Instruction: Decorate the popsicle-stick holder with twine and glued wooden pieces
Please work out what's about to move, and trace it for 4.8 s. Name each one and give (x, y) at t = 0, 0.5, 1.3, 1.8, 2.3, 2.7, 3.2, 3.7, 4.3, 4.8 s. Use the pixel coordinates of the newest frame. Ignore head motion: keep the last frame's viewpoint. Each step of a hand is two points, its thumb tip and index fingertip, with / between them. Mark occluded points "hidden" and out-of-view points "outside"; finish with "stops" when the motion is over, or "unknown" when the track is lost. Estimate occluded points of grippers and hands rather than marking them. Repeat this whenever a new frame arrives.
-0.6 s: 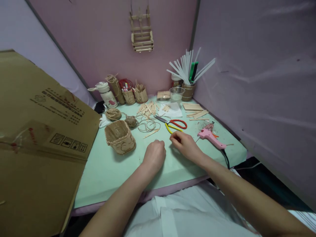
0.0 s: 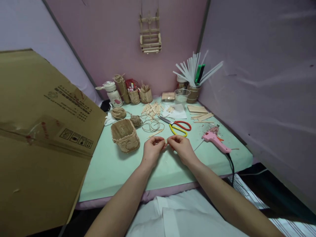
white tissue: (175, 112) (175, 112) (175, 112) (175, 112) (175, 112) (175, 112) (175, 112) (176, 111) (170, 92) (200, 158)
left hand: (167, 141)/(163, 139) (168, 140)/(163, 139) (167, 141)/(164, 139) (164, 143)/(163, 142) (165, 143)/(163, 143) (160, 140)/(160, 138) (168, 132)/(168, 125) (175, 112)/(173, 105) (171, 81)/(171, 85) (207, 163)/(207, 162)
right hand: (168, 140)/(168, 142) (168, 139)/(167, 142) (168, 140)/(167, 142) (170, 144)/(170, 147) (168, 132)/(165, 133) (167, 138)/(167, 142) (180, 118)/(179, 113) (174, 109)/(176, 106) (171, 79)/(171, 83) (201, 154)/(190, 147)

